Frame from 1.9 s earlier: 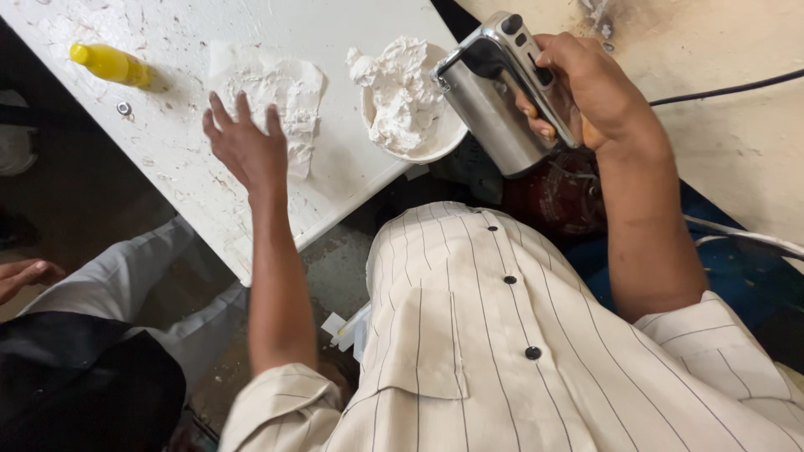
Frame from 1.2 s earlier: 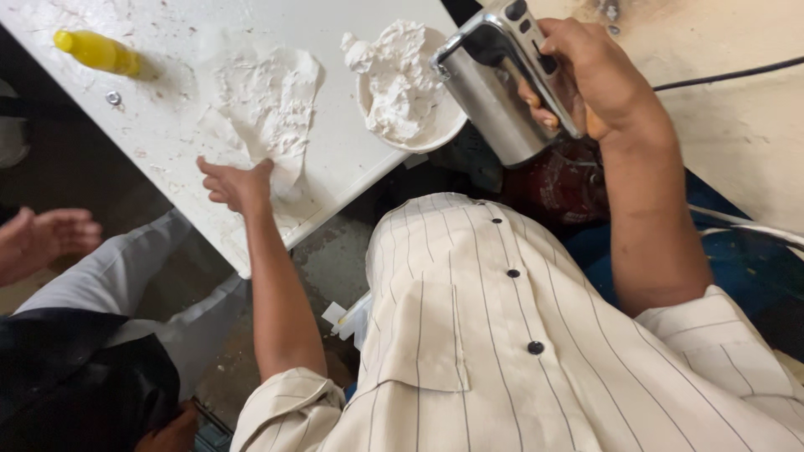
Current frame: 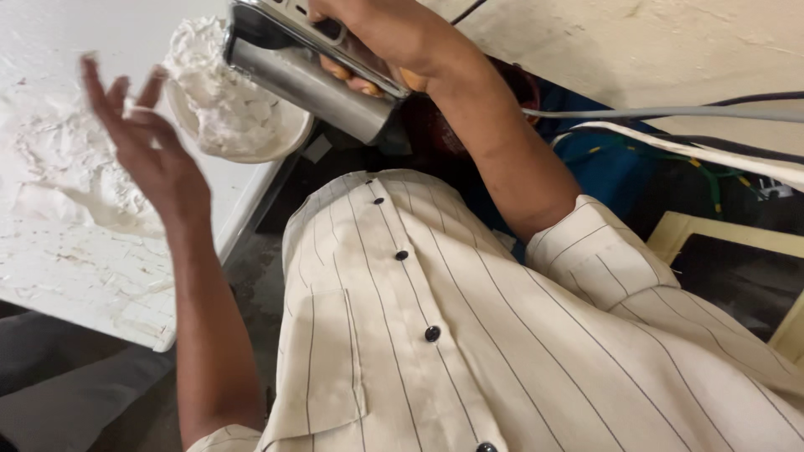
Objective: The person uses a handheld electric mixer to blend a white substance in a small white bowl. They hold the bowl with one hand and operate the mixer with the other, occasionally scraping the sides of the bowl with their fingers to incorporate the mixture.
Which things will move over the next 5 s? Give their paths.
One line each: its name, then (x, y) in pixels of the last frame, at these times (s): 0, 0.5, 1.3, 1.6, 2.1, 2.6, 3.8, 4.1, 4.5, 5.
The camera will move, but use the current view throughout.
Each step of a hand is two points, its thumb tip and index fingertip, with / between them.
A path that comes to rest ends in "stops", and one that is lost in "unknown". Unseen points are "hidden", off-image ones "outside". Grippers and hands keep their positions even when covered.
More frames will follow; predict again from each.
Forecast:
steel electric hand mixer: (314, 65) (299, 91) (249, 97) (240, 97) (237, 106) (243, 107) (241, 111) (234, 112) (223, 120) (227, 124)
small white bowl: (239, 98) (256, 120) (219, 114) stops
left hand: (157, 114)/(121, 79) (168, 128)/(202, 137) (115, 104)/(149, 136) (114, 111)/(151, 126) (117, 116)/(154, 130) (115, 120)/(153, 139) (121, 121)/(160, 148) (123, 123)/(162, 149) (126, 124)/(163, 142) (130, 118)/(167, 142)
right hand: (314, 1)/(321, 52) (299, 31)/(309, 52) (252, 20)/(271, 54) (244, 15)/(267, 54) (229, 20)/(253, 63) (239, 27)/(258, 59) (234, 22)/(248, 56) (229, 25)/(241, 64) (222, 29)/(230, 69) (214, 35)/(220, 65)

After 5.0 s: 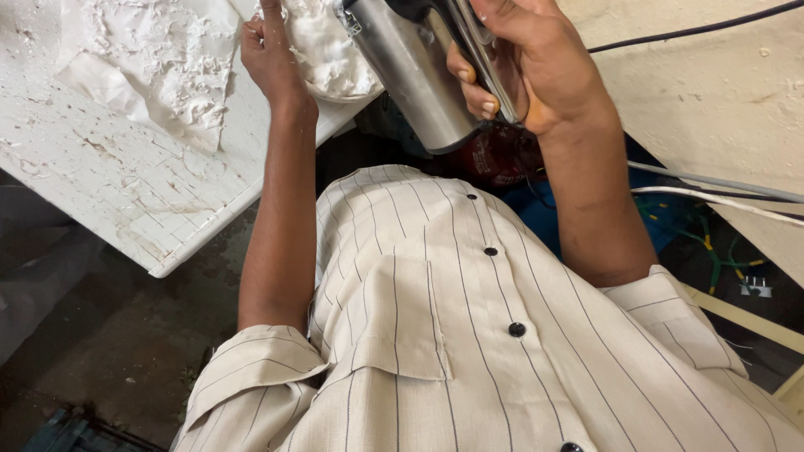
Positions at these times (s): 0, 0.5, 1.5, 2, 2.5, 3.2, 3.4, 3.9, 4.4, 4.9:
steel electric hand mixer: (430, 65) (439, 65) (437, 70) (445, 68) (419, 38) (397, 58) (420, 41) (391, 49) (428, 51) (397, 42)
right hand: outside/(467, 18) outside/(482, 22) (493, 4)/(475, 23) outside/(481, 38) outside outside/(423, 23) outside/(446, 7) outside/(425, 26) outside/(456, 15) outside/(428, 23)

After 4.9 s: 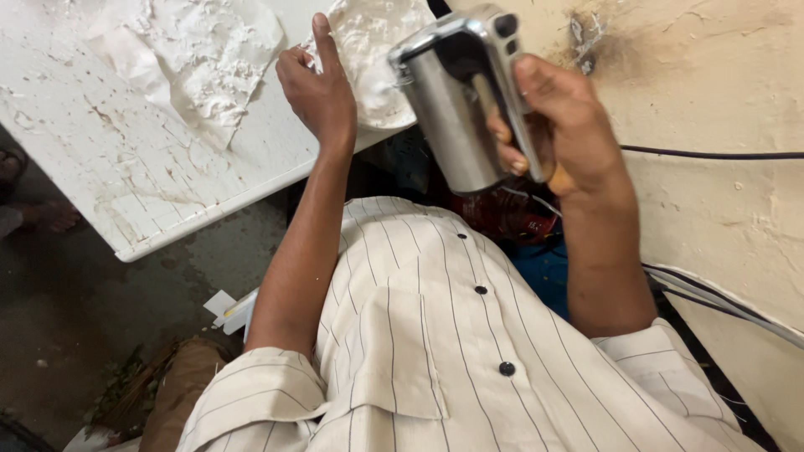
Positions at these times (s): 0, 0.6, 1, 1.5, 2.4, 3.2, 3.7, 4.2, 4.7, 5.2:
steel electric hand mixer: (462, 98) (477, 79) (477, 90) (490, 97) (423, 45) (440, 104) (468, 119) (481, 118) (470, 94) (470, 78)
small white bowl: (374, 65) (378, 64) (377, 61) (384, 64) (362, 66) (372, 57) (383, 58) (386, 60) (386, 67) (393, 75)
left hand: (320, 25)/(316, 62) (322, 27)/(320, 62) (322, 26)/(319, 58) (326, 25)/(327, 66) (316, 21)/(322, 63) (323, 25)/(326, 63) (329, 24)/(330, 68) (330, 26)/(332, 73) (334, 33)/(328, 80) (338, 38)/(333, 81)
right hand: (531, 54)/(494, 87) (543, 23)/(501, 51) (538, 54)/(504, 85) (558, 52)/(516, 85) outside/(426, 11) (493, 57)/(464, 98) (523, 82)/(489, 115) (534, 84)/(503, 118) (533, 50)/(492, 80) (536, 27)/(492, 56)

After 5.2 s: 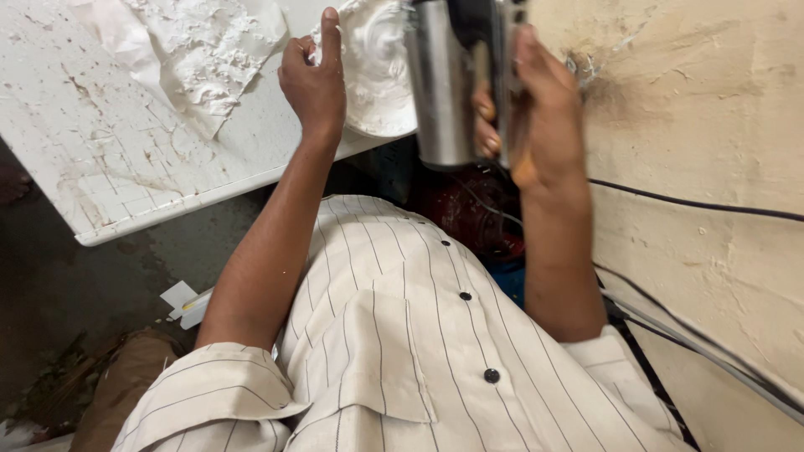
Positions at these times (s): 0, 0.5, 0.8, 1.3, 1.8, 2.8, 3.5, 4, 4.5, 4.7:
steel electric hand mixer: (462, 75) (431, 71) (429, 79) (412, 71) (409, 107) (463, 123) (474, 99) (457, 99) (451, 91) (414, 92)
small white bowl: (382, 68) (365, 65) (364, 58) (357, 70) (360, 71) (386, 63) (374, 74) (380, 81) (377, 75) (366, 80)
left hand: (329, 23)/(320, 67) (326, 17)/(318, 65) (325, 17)/(319, 62) (325, 15)/(323, 60) (331, 19)/(325, 60) (332, 20)/(318, 48) (323, 29)/(311, 58) (332, 35)/(318, 60) (333, 32)/(319, 55) (334, 32)/(323, 64)
right hand: (532, 30)/(486, 56) (499, 23)/(457, 53) (493, 35)/(454, 70) (472, 24)/(430, 53) (463, 67)/(428, 96) (519, 88)/(484, 121) (544, 50)/(498, 77) (527, 47)/(486, 81) (525, 42)/(479, 70) (479, 40)/(440, 69)

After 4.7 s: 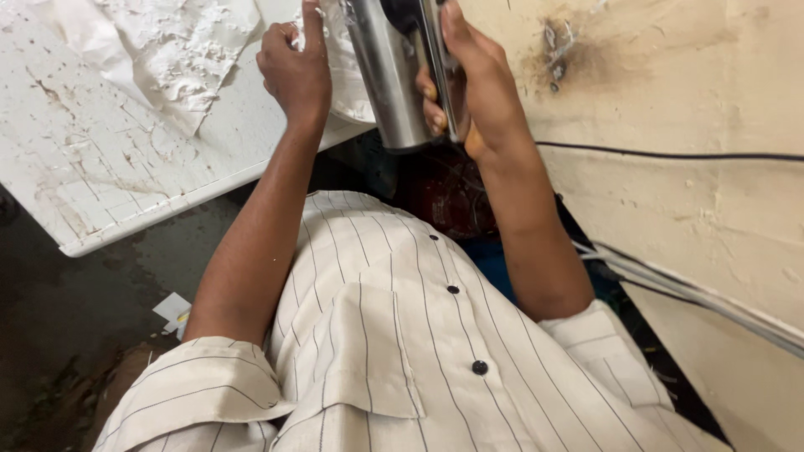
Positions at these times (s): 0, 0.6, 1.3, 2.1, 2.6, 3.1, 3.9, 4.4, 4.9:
steel electric hand mixer: (400, 65) (416, 89) (445, 112) (474, 61) (449, 42) (444, 44) (466, 81) stops
small white bowl: (352, 63) (357, 59) (362, 50) (366, 38) (360, 40) (357, 44) (399, 61) stops
left hand: (316, 12)/(306, 47) (313, 8)/(304, 40) (305, 1)/(300, 38) outside/(299, 41) outside/(297, 38) outside/(301, 40) (329, 64)/(323, 77) (320, 126)/(302, 94) (359, 85)/(309, 92)
right hand: (463, 6)/(425, 41) (471, 44)/(435, 85) (504, 80)/(466, 112) (544, 19)/(492, 45) outside/(470, 24) outside/(467, 36) (513, 39)/(472, 64) stops

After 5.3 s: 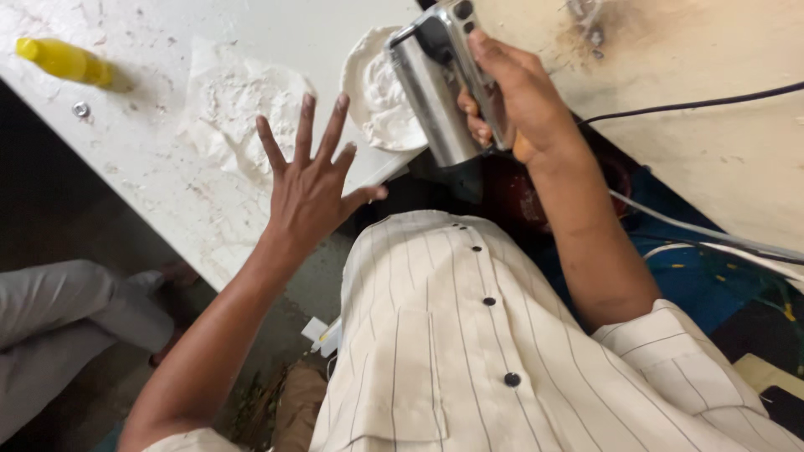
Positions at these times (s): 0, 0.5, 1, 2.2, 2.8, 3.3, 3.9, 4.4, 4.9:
steel electric hand mixer: (446, 85) (441, 81) (448, 80) (438, 69) (492, 122) (494, 124) (458, 143) (454, 153) (446, 160)
small white bowl: (387, 89) (387, 89) (387, 89) (381, 90) (406, 78) (408, 57) (405, 49) (401, 58) (398, 68)
left hand: (388, 191)/(355, 135) (422, 208)/(395, 143) (365, 202)/(376, 136) (350, 67)/(342, 73) (367, 71)/(352, 77) (358, 56)/(342, 66) (349, 47)/(344, 63) (349, 49)/(345, 70) (300, 6)/outside
right hand: (478, 31)/(452, 64) (476, 27)/(450, 56) (485, 26)/(455, 59) (496, 7)/(463, 46) (559, 92)/(518, 122) (549, 103)/(516, 133) (498, 135)/(467, 147) (500, 138)/(472, 155) (489, 136)/(467, 159)

